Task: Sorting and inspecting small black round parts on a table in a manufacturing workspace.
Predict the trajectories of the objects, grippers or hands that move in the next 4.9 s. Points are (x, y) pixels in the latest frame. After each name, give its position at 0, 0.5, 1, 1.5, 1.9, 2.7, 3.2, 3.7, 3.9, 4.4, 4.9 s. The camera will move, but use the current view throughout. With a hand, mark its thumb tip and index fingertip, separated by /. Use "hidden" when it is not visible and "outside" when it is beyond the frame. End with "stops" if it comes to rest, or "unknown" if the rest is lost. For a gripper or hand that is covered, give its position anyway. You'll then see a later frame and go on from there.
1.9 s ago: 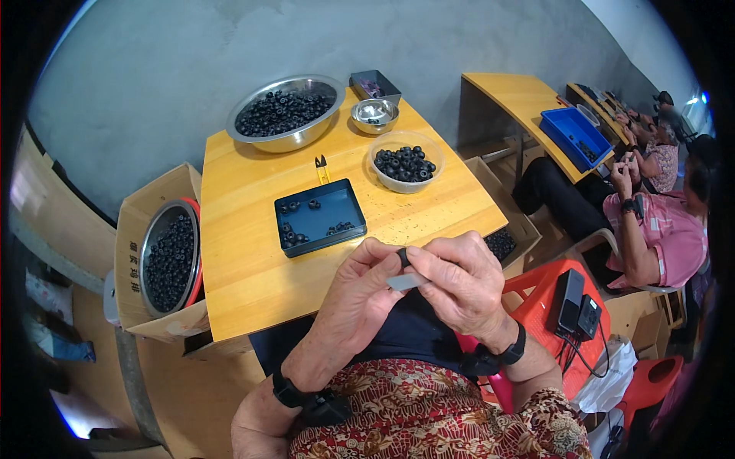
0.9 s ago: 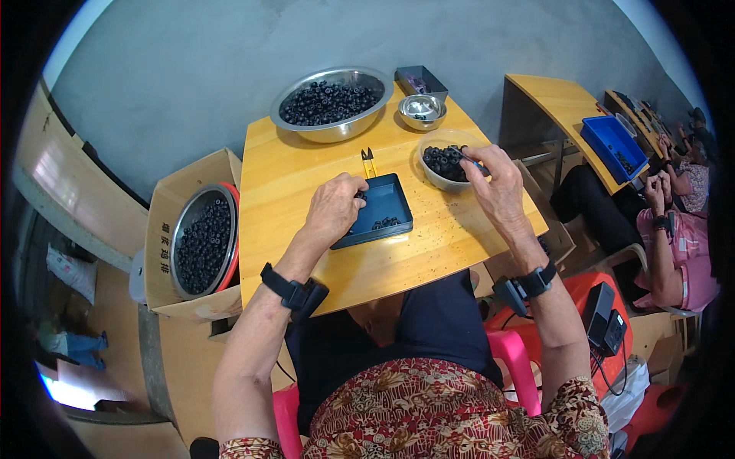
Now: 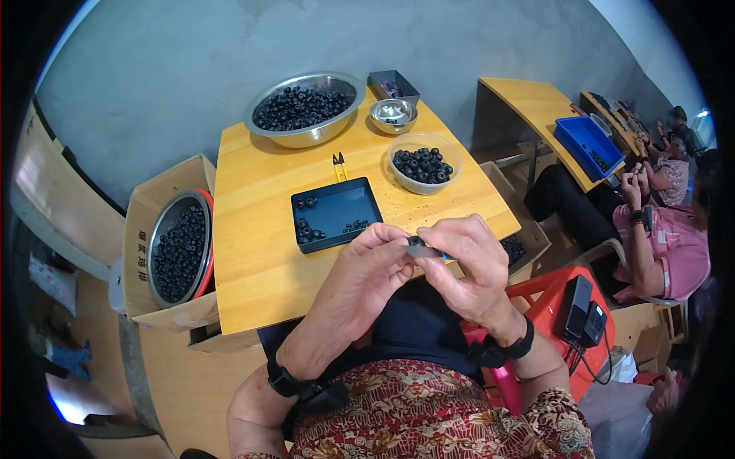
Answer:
small knife with blue handle: (430, 252) (428, 272) (429, 276) (428, 262) (428, 261) (428, 270) (435, 267) (434, 265) (428, 263) (430, 251) (428, 267)
black round part: (415, 242) (419, 254) (417, 249) (423, 251) (422, 253) (418, 250) (419, 254) (424, 255) (420, 249) (423, 258) (414, 250)
left hand: (399, 243)/(402, 237) (407, 255)/(410, 243) (406, 253)/(414, 240) (408, 258)/(415, 247) (408, 262)/(415, 253) (410, 260)/(406, 243) (405, 251)/(414, 246) (411, 261)/(412, 246) (402, 256)/(406, 244) stops
right hand: (419, 264)/(426, 235) (433, 274)/(430, 242) (430, 276)/(433, 248) (439, 271)/(446, 250) (439, 268)/(445, 250) (430, 273)/(433, 247) (428, 273)/(430, 248) (428, 274)/(431, 245) (433, 269)/(437, 239) (441, 262)/(443, 230) (435, 270)/(436, 238)

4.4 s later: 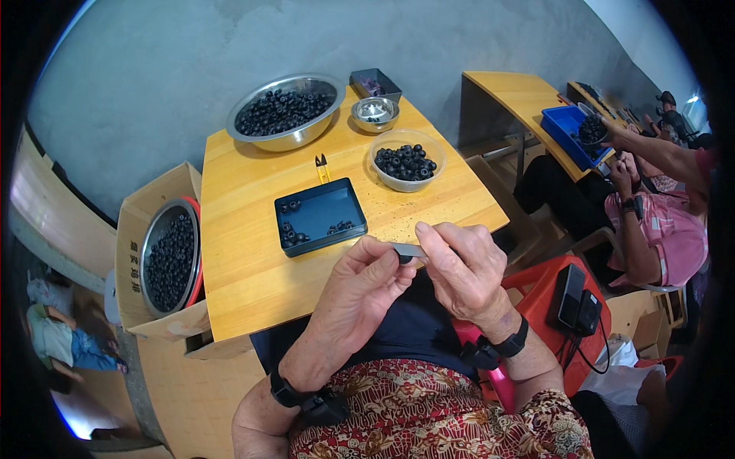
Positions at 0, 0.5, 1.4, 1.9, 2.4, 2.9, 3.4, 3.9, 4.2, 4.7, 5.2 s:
small knife with blue handle: (412, 250) (410, 266) (427, 258) (421, 258) (458, 236) (416, 240) (454, 155) (448, 171) (420, 178) (382, 210) (375, 205)
black round part: (404, 257) (395, 250) (409, 242) (411, 247) (404, 256) (406, 228) hidden hidden hidden hidden hidden
black round part: hidden hidden hidden hidden hidden hidden hidden (414, 161) (405, 170) (381, 197) (369, 194)
left hand: (384, 257)/(389, 250) (380, 254)/(385, 247) (394, 252)/(397, 238) (396, 259)/(399, 243) (392, 257)/(393, 251) (386, 225)/(393, 224) (388, 170)/(391, 163) (412, 166)/(412, 160) (402, 174)/(406, 168) (376, 209)/(381, 198) (368, 209)/(372, 196)
right hand: (425, 260)/(424, 228) (418, 269)/(415, 236) (438, 259)/(436, 226) (439, 259)/(433, 227) (444, 247)/(451, 217) (409, 245)/(412, 212) (441, 160)/(441, 154) (433, 173)/(432, 160) (409, 188)/(410, 159) (393, 215)/(381, 188) (378, 211)/(372, 188)

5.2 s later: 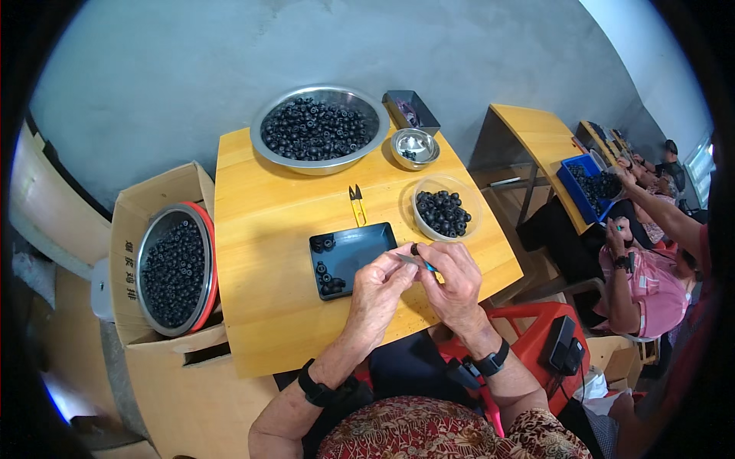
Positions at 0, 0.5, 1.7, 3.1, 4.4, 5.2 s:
small knife with blue handle: (420, 263) (452, 252) (466, 228) (404, 251) (410, 292) (449, 349)
black round part: (415, 249) (428, 246) (438, 237) hidden hidden hidden
black round part: hidden hidden hidden hidden (389, 286) (429, 324)
left hand: (412, 265)/(414, 247) (421, 271)/(422, 252) (406, 266)/(402, 253) (315, 267)/(318, 248) (383, 284)/(378, 277) (420, 331)/(423, 318)
right hand: (421, 266)/(423, 248) (436, 256)/(439, 241) (450, 237)/(443, 230) (402, 259)/(398, 246) (397, 296)/(394, 276) (439, 337)/(438, 323)

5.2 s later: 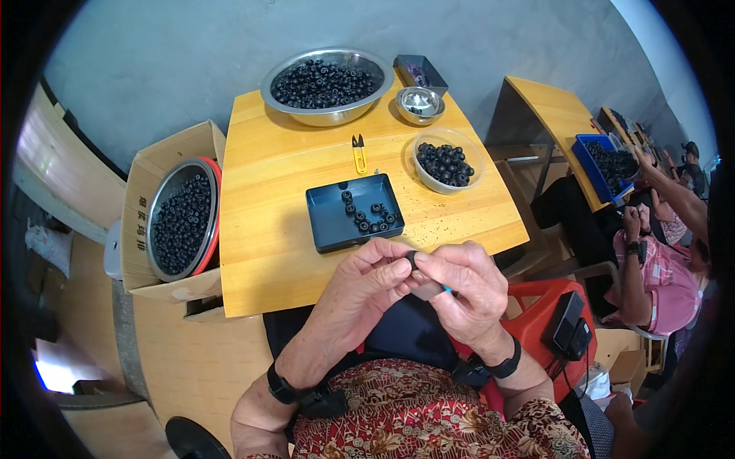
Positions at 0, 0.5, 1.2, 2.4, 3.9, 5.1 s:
small knife with blue handle: (433, 290) (438, 262) (420, 271) (418, 261) (430, 271) (470, 191)
left hand: (401, 264)/(406, 251) (400, 267)/(402, 257) (407, 274)/(410, 249) (412, 266)/(410, 249) (408, 256)/(411, 250) (371, 214)/(374, 200)
right hand: (425, 279)/(420, 256) (443, 275)/(445, 243) (445, 286)/(440, 259) (437, 274)/(437, 246) (429, 272)/(428, 244) (457, 189)/(459, 175)

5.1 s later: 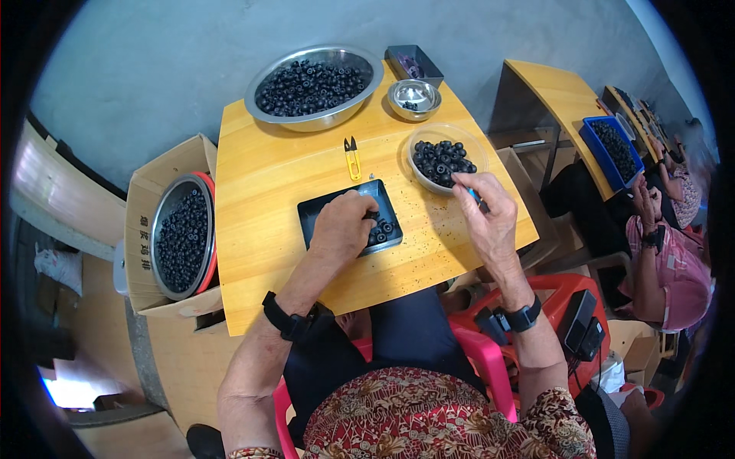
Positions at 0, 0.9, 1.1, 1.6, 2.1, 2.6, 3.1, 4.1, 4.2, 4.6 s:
small knife with blue handle: (473, 194) (444, 270) (440, 274) (435, 290) (452, 287) (432, 283) (425, 289) (425, 304) (422, 295) (423, 290)
black round part: (371, 215) (416, 258) (419, 264) (420, 270) (420, 270) (424, 274) (423, 281) (421, 274) (420, 273) (416, 268)
left hand: (370, 221)/(372, 207) (413, 267)/(412, 250) (414, 274)/(412, 254) (418, 281)/(415, 262) (413, 278)/(415, 261) (412, 280)/(414, 267) (407, 286)/(413, 277) (413, 277)/(409, 269) (413, 276)/(409, 268) (409, 270)/(409, 263)
right hand: (459, 192)/(460, 177) (424, 271)/(428, 245) (427, 279)/(425, 252) (435, 290)/(428, 265) (443, 287)/(446, 269) (453, 287)/(447, 268) (449, 290)/(441, 266) (437, 293)/(429, 273) (435, 291)/(428, 269) (430, 289)/(428, 266)

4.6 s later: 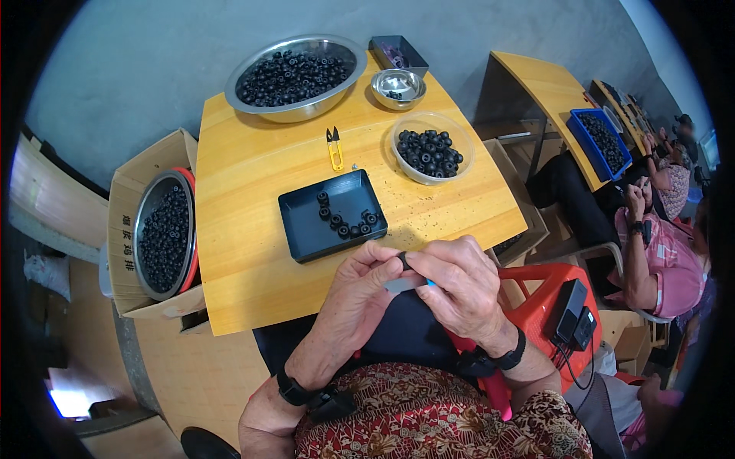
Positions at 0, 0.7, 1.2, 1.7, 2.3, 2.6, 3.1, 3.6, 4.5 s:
small knife with blue handle: (411, 283) (458, 154) (427, 224) (428, 247) (430, 272) (425, 269) (443, 261) (415, 269) (447, 266)
black round part: hidden hidden (359, 211) (402, 241) (409, 253) (407, 255) stops
left hand: (395, 262)/(395, 255) (332, 207)/(330, 192) (350, 203)/(352, 195) (387, 246)/(392, 229) (397, 263)/(400, 241) (395, 268)/(395, 242) (393, 262)/(397, 247) (398, 268)/(400, 253) (395, 267)/(394, 255)
right hand: (418, 282)/(416, 257) (445, 153)/(449, 137) (408, 226)/(408, 204) (403, 258)/(408, 230) (419, 272)/(419, 247) (417, 273)/(415, 248) (433, 268)/(439, 246) (440, 272)/(431, 248) (430, 270)/(438, 233)

